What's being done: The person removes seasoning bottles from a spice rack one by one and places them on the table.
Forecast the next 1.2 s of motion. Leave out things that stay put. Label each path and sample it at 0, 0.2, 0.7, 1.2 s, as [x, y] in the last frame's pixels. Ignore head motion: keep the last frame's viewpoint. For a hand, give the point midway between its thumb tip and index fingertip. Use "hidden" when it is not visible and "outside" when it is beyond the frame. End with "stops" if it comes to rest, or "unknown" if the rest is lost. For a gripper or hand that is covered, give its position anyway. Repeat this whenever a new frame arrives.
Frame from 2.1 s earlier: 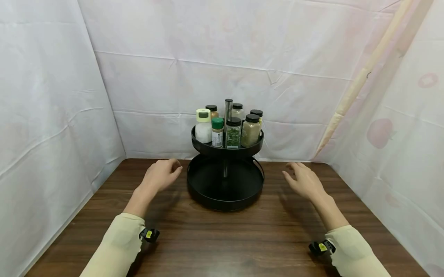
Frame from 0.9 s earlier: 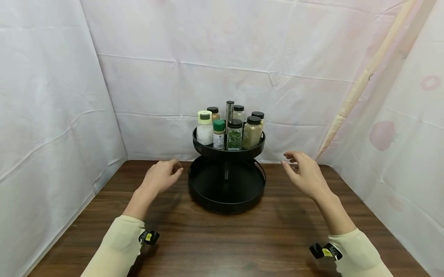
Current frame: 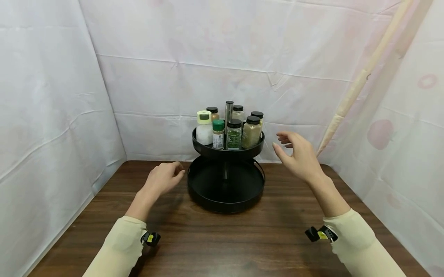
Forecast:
right hand: [276, 141] [269, 135] [254, 128] [240, 121]

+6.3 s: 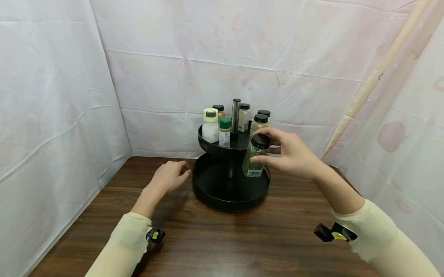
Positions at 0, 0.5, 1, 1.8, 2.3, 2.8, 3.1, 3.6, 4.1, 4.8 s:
black-lidded jar of green herbs: [256, 156] [257, 176] [259, 190] [259, 199] [260, 208] [263, 211] stops
left hand: [188, 172] [187, 172] [187, 172] [188, 172] [187, 172] [185, 170] [182, 170] [180, 172] stops
right hand: [253, 148] [254, 170] [255, 185] [255, 196] [257, 205] [259, 208] [260, 208] [260, 209] [260, 207] [268, 163]

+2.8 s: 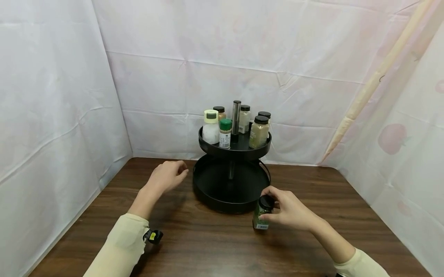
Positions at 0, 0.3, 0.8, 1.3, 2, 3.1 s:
right hand: [259, 210] [261, 210] [260, 211] [260, 208] [268, 164] [264, 123]

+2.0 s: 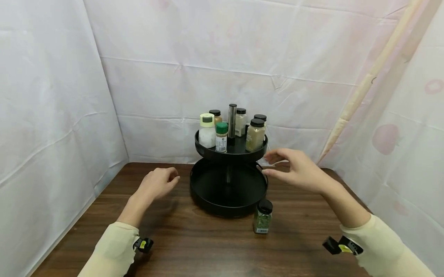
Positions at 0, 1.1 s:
right hand: [265, 167] [260, 125]

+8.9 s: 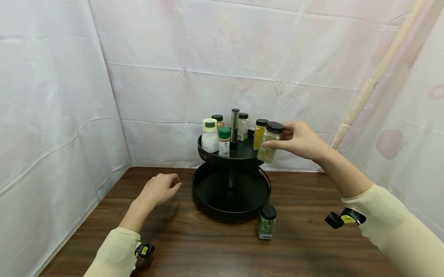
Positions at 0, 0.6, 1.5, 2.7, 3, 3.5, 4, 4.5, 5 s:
black-lidded jar of beige seasoning: [270, 142] [278, 151] [283, 172] [291, 182] [291, 184] [290, 190] [286, 200] [283, 209] [281, 215]
right hand: [267, 138] [276, 150] [280, 172] [288, 181] [289, 183] [288, 194] [285, 203] [280, 211] [279, 216]

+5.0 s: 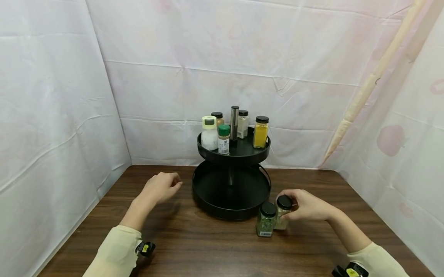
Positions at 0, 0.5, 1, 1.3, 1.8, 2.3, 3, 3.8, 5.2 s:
right hand: [279, 214] [278, 217] [276, 218] [276, 218] [278, 215] [286, 197] [294, 178] [296, 171] [284, 149]

